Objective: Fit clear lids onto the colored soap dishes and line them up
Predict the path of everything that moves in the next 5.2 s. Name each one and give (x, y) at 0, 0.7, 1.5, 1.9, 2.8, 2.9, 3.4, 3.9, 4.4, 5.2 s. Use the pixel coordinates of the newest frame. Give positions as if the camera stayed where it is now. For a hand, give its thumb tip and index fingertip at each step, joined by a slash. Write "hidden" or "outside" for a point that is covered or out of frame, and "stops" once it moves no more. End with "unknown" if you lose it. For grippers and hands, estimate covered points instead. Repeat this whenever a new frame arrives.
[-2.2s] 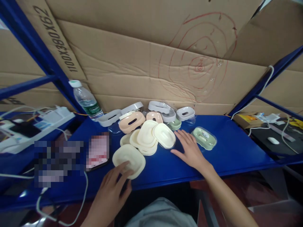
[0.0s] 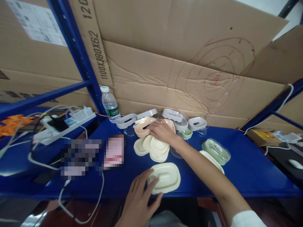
cream soap dish base: (164, 177) (163, 188) (166, 194) (167, 192) hidden hidden hidden hidden hidden hidden
cream soap dish base: (213, 162) (213, 162) (213, 162) (213, 162) (213, 162) (213, 162) (212, 166) (211, 171) (167, 188) (162, 184)
pink soap dish: (145, 127) (175, 174) (168, 179) (168, 177) (166, 178) (167, 179) (205, 170) (222, 159) stops
clear lid with sticker: (177, 152) (177, 152) (179, 147) (183, 165) (168, 176) (168, 177) (207, 168) (224, 158) stops
left hand: (156, 190)/(159, 180) (158, 193)/(157, 172) (157, 195)/(161, 180) (157, 192)/(159, 175) (155, 192)/(158, 178) (154, 192)/(158, 176) (166, 189)/(174, 178) (204, 184)/(207, 174) (160, 199)/(164, 197) (154, 196)/(161, 193)
right hand: (150, 132)/(148, 130) (182, 192)/(176, 184) (183, 162)/(180, 153) (202, 175)/(198, 166) (176, 194)/(171, 173) (176, 196)/(171, 174) (212, 184)/(213, 166) (223, 166)/(226, 156) (199, 175)/(199, 160) (172, 138)/(168, 129)

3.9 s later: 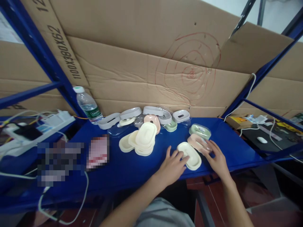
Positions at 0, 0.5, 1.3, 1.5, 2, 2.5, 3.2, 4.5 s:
cream soap dish base: (189, 155) (148, 175) (142, 172) (145, 170) (145, 170) (148, 171) (149, 181) hidden
pink soap dish: (152, 122) (152, 122) (152, 120) (152, 121) (168, 142) (176, 148) (152, 169) (151, 172)
left hand: (186, 168)/(189, 159) (145, 187)/(149, 184) (140, 186)/(146, 181) (145, 183)/(149, 181) (144, 183)/(150, 180) (142, 186)/(149, 172) (144, 188)/(148, 168) (142, 188)/(145, 170)
right hand: (203, 150)/(205, 142) (183, 161)/(181, 148) (157, 132)/(152, 124) (157, 129)/(152, 120) (179, 146)/(173, 141) (178, 159)/(178, 151) (163, 180)/(157, 177) (170, 115)/(169, 109)

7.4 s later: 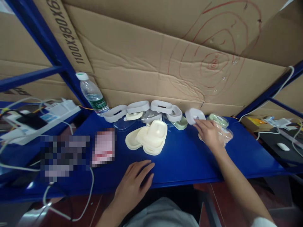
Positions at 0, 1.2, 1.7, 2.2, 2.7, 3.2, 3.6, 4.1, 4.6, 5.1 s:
gray soap dish: (195, 116) (168, 167) (162, 166) (159, 171) (156, 171) (156, 172) (155, 172) (144, 164) (168, 168) (178, 167)
clear lid with sticker: hidden (200, 113) (191, 151) (189, 149) stops
cream soap dish base: (134, 116) (134, 116) (134, 116) (134, 116) (134, 116) (134, 116) (133, 115) (186, 156) (173, 181) (181, 179)
gray soap dish: (138, 107) (138, 107) (138, 107) (138, 107) (138, 107) (132, 108) (133, 109) (134, 113) stops
left hand: (149, 174)/(155, 165) (154, 181)/(158, 172) (154, 179)/(152, 172) (148, 185)/(151, 174) (145, 186)/(157, 173) (146, 188)/(155, 174) (145, 188)/(155, 174) (134, 179)/(139, 165) (157, 185)/(163, 170) (167, 181)/(171, 165)
right hand: (195, 126)/(193, 121) (200, 116)/(199, 113) (193, 139)/(188, 136) (170, 122)/(171, 112) (154, 119)/(150, 115) (136, 115)/(132, 109) (137, 116)/(136, 114) (197, 167)/(194, 165) (186, 174)/(179, 165) (199, 169)/(190, 156)

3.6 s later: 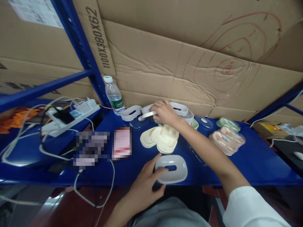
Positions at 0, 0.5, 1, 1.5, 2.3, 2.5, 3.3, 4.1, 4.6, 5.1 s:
gray soap dish: (171, 169) (163, 160) (185, 166) (194, 166) (192, 167) (191, 168) (187, 166) (186, 164) (185, 168) (190, 167)
clear lid with sticker: (196, 155) (196, 155) (196, 155) (196, 155) (196, 155) (196, 155) (196, 155) (203, 148) (184, 165) (190, 164)
cream soap dish base: (148, 115) (199, 157) (186, 180) (194, 179) (186, 168) (186, 168) (183, 166) (183, 165) hidden hidden
left hand: (160, 184)/(169, 172) (152, 174)/(157, 162) (171, 182)/(178, 169) (180, 179)/(184, 165) (179, 181)/(184, 170) (178, 183)/(182, 172) (176, 179)/(181, 173) (174, 178)/(177, 161) (171, 179)/(173, 154) (173, 177)/(173, 155)
right hand: (152, 116)/(151, 114) (211, 169)/(208, 166) (198, 174)/(191, 165) (211, 171)/(203, 158) (200, 183)/(194, 177) (198, 185)/(193, 178) (193, 182)/(189, 175) (204, 159)/(205, 147) (191, 180)/(185, 167) (192, 182)/(190, 166)

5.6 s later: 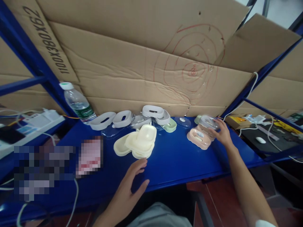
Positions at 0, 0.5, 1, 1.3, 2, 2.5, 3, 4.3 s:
gray soap dish: (163, 117) (163, 117) (163, 117) (163, 117) (165, 118) (159, 163) stops
cream soap dish base: hidden hidden (153, 135) (163, 144) (160, 164) (159, 162) stops
cream soap dish base: hidden (140, 146) (140, 148) (129, 145) (124, 140) stops
clear lid with sticker: hidden hidden hidden hidden hidden (159, 125) (160, 126) (158, 162)
left hand: (145, 178)/(146, 162) (145, 156)/(147, 143) (139, 162)/(144, 159) (133, 158)/(136, 152) (153, 175)/(159, 164) (150, 176)/(153, 163) (150, 176)/(152, 168) (148, 176)/(145, 156)
right hand: (209, 127)/(213, 120) (209, 125)/(215, 116) (153, 159)/(149, 143) (170, 153)/(162, 146) (164, 124)/(164, 119) (173, 175)/(165, 168) (168, 137)/(162, 135) (170, 177)/(168, 161)

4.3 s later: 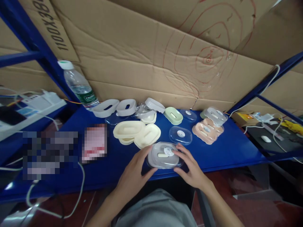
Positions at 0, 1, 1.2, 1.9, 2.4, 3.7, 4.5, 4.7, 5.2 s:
gray soap dish: (163, 156) (162, 158) (161, 157) (160, 159) (226, 141) (232, 135) stops
cream soap dish base: (148, 136) (148, 136) (148, 136) (148, 136) (148, 136) (152, 147) (148, 148) (154, 158) (158, 160)
clear lid with sticker: (165, 154) (163, 155) (161, 155) (161, 156) (227, 140) (233, 133) stops
green soap dish: (173, 115) (173, 115) (173, 115) (173, 115) (173, 115) (173, 115) (175, 121) (167, 138) (159, 157)
left hand: (153, 166)/(151, 148) (151, 168)/(150, 153) (151, 168)/(150, 151) (152, 169)/(151, 151) (150, 166)/(152, 151) (149, 162)/(151, 154) (142, 159)/(145, 156) (145, 169)/(149, 165) (149, 171)/(153, 162)
right hand: (175, 170)/(173, 153) (169, 172)/(163, 156) (169, 171)/(163, 156) (168, 173)/(162, 159) (219, 154)/(227, 142) (173, 128)/(172, 124) (179, 131)/(176, 126) (170, 151)/(165, 145) (163, 176)/(157, 167)

